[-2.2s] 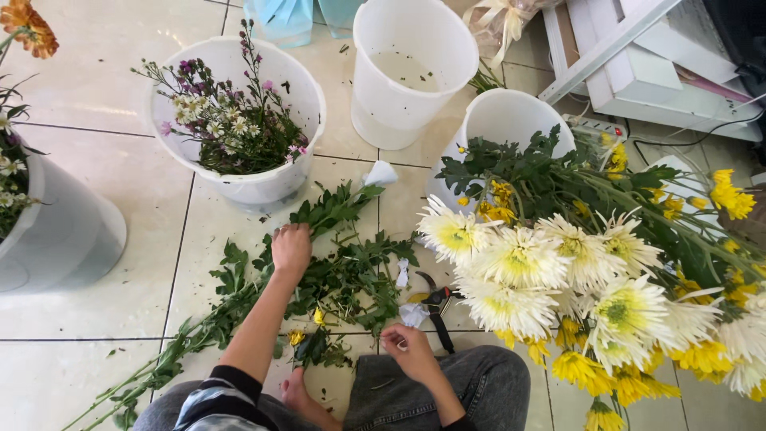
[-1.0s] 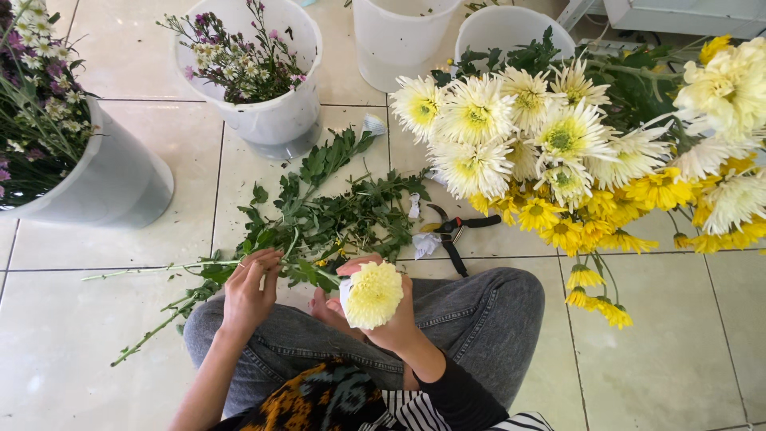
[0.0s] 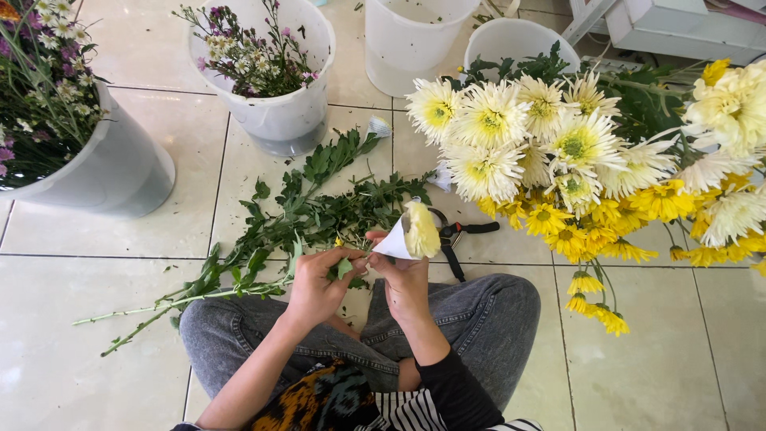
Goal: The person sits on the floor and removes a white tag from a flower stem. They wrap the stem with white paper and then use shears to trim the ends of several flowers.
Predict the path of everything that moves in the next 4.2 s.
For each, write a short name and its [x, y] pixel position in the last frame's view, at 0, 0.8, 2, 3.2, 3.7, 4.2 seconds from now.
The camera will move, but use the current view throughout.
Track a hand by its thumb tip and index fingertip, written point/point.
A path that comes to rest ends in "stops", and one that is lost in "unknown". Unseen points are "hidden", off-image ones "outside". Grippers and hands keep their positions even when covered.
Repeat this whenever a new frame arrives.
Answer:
pale yellow chrysanthemum on a long leafy stem: [273, 286] [264, 286] [261, 290] [251, 294] stops
white paper flower wrapper: [395, 241] [393, 235] [406, 236] [403, 218] [403, 229] [399, 227]
left hand: [361, 260]/[365, 254] [357, 253]/[354, 250] [386, 242]/[382, 233] [385, 231]/[380, 227] [382, 234]/[381, 228] [385, 231]/[375, 232]
right hand: [366, 252]/[379, 232] [402, 258]/[414, 253] [413, 255]/[428, 256] [400, 239]/[398, 241] [386, 253]/[386, 252] [387, 250]/[387, 255]

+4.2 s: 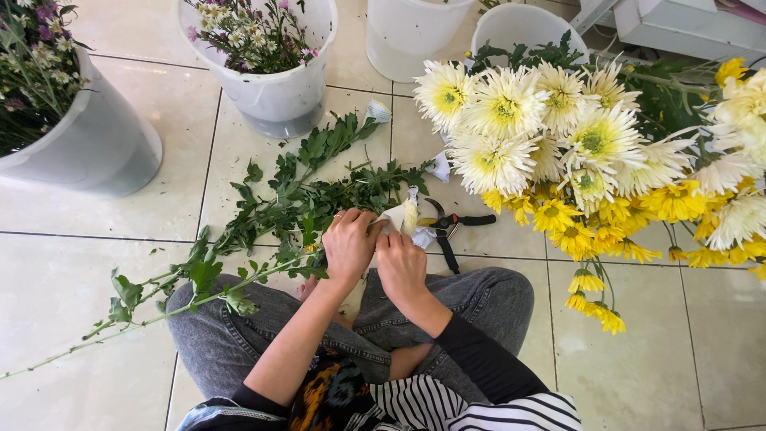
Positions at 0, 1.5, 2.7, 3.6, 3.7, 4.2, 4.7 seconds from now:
pale yellow chrysanthemum on a long leafy stem: [239, 285] [244, 278] [262, 298] [271, 301] stops
white paper flower wrapper: [396, 217] [392, 204] [387, 199] [380, 198] [373, 195] [358, 185] [370, 201]
left hand: [384, 222]/[373, 222] [361, 221]/[359, 214] [380, 209]/[380, 204] [377, 204]/[372, 197] [369, 202]/[364, 194] [351, 189]/[336, 189] [367, 214]/[374, 186]
right hand: [386, 241]/[385, 247] [372, 232]/[377, 221] [371, 226]/[371, 227] [362, 222]/[371, 228] [363, 219]/[371, 228] [364, 232]/[369, 243] [364, 230]/[369, 240]

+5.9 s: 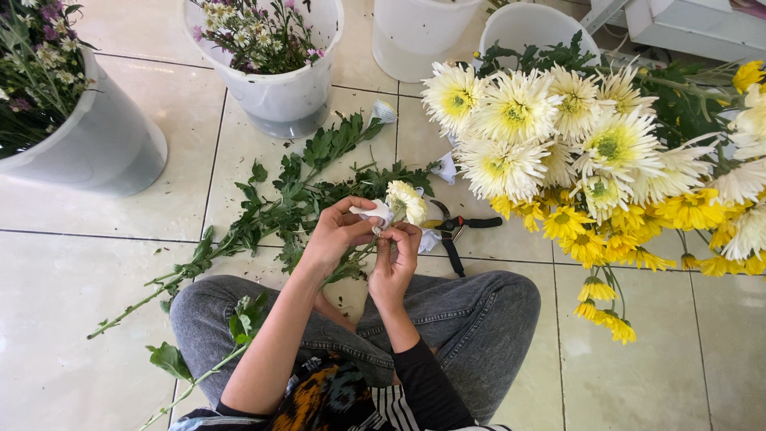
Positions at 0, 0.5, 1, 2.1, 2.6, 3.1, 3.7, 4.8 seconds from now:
white paper flower wrapper: [375, 212] [373, 216] [371, 214] [368, 212] [360, 211] [366, 221] stops
left hand: [380, 219]/[377, 206] [385, 238]/[383, 209] [386, 231]/[379, 207] [381, 224]/[371, 206] [375, 223]/[364, 210] [383, 245]/[376, 220] [377, 240]/[365, 217] [378, 239]/[369, 217]
right hand: [384, 232]/[382, 239] [389, 231]/[385, 233] [387, 230]/[387, 227] [387, 232]/[390, 236] [396, 240]/[393, 241] [396, 234]/[397, 235] [385, 236]/[386, 239] [383, 232]/[388, 237]

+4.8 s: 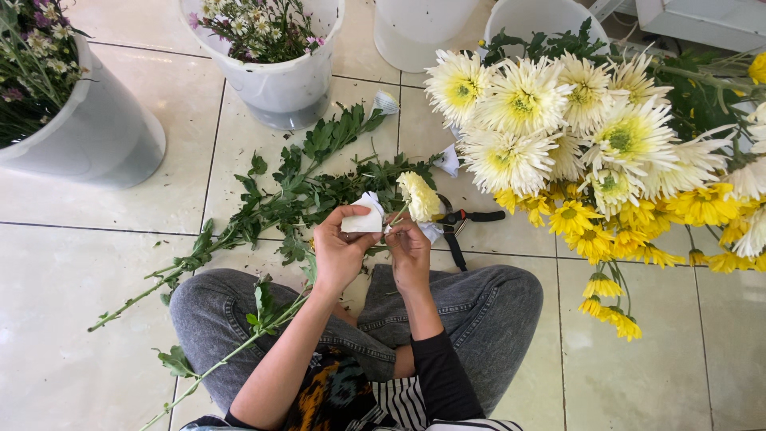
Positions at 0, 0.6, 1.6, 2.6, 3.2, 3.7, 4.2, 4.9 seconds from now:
pale yellow chrysanthemum on a long leafy stem: [287, 311] [288, 309] [295, 317] [265, 248] [264, 212] hidden hidden [155, 260]
white paper flower wrapper: [363, 218] [361, 216] [366, 217] [351, 202] stops
left hand: [379, 234]/[370, 212] [378, 234]/[368, 211] [363, 203]/[363, 183] [292, 245]/[301, 243] [263, 214]/[283, 210] unknown
right hand: [384, 227]/[389, 232] [388, 229]/[390, 230] [410, 244]/[412, 239] [415, 248]/[450, 214] [431, 244]/[412, 220] [378, 251]/[371, 236] [446, 259]/[471, 206] [465, 250]/[458, 226]

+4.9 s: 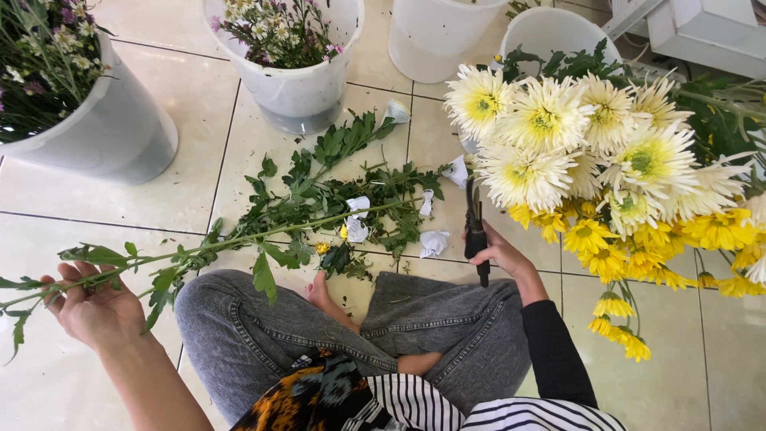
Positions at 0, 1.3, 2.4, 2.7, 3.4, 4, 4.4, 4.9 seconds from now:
pale yellow chrysanthemum on a long leafy stem: [162, 257] [167, 256] [164, 255] [169, 255] [175, 255] [173, 257] [195, 247] [233, 251]
black pruning shears: [475, 233] [436, 244] [456, 240] [437, 248] [432, 246] [465, 233] [460, 231] [454, 237]
left hand: [76, 283]/[46, 281] [85, 273]/[58, 271] [81, 277]/[52, 274] [90, 278]/[61, 271] [93, 275]/[66, 268] [93, 280]/[69, 276] [140, 264]/[122, 257] [232, 249]/[217, 244]
right hand: [471, 261]/[465, 236] [442, 264]/[430, 255] [460, 263]/[447, 250] [443, 270]/[432, 259] [441, 269]/[434, 259] [459, 258]/[479, 229] [448, 241]/[471, 212] [309, 273]/[316, 244]

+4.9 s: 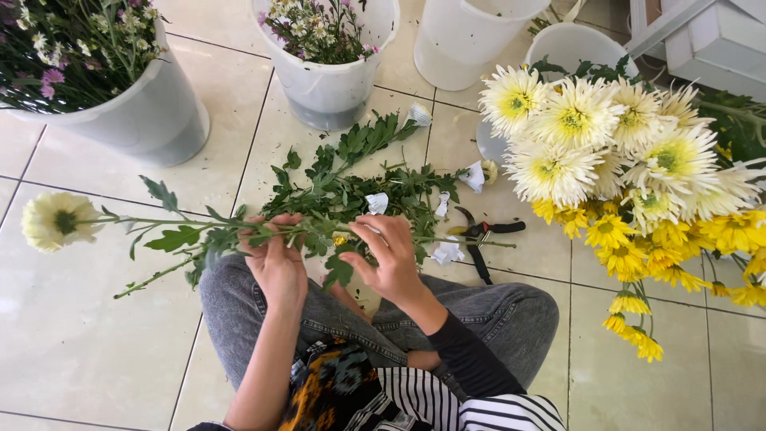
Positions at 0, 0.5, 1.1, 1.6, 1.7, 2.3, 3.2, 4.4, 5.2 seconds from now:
pale yellow chrysanthemum on a long leafy stem: [273, 227] [270, 238] [271, 238] [271, 235] [271, 235] [276, 235] [288, 147] [470, 244] outside
left hand: [270, 227]/[258, 220] [285, 236]/[282, 230] [287, 238]/[283, 233] [297, 237]/[293, 233] [298, 237]/[293, 233] [298, 237]/[295, 231] [297, 153]/[279, 109] [467, 247]/[487, 247] [610, 217]/[652, 182]
right hand: [342, 253]/[351, 227] [374, 225]/[363, 224] [358, 237]/[356, 243] [370, 235]/[364, 240] [373, 231]/[367, 235] [381, 230]/[371, 219] [372, 202]/[361, 193] [510, 266]/[508, 266] outside

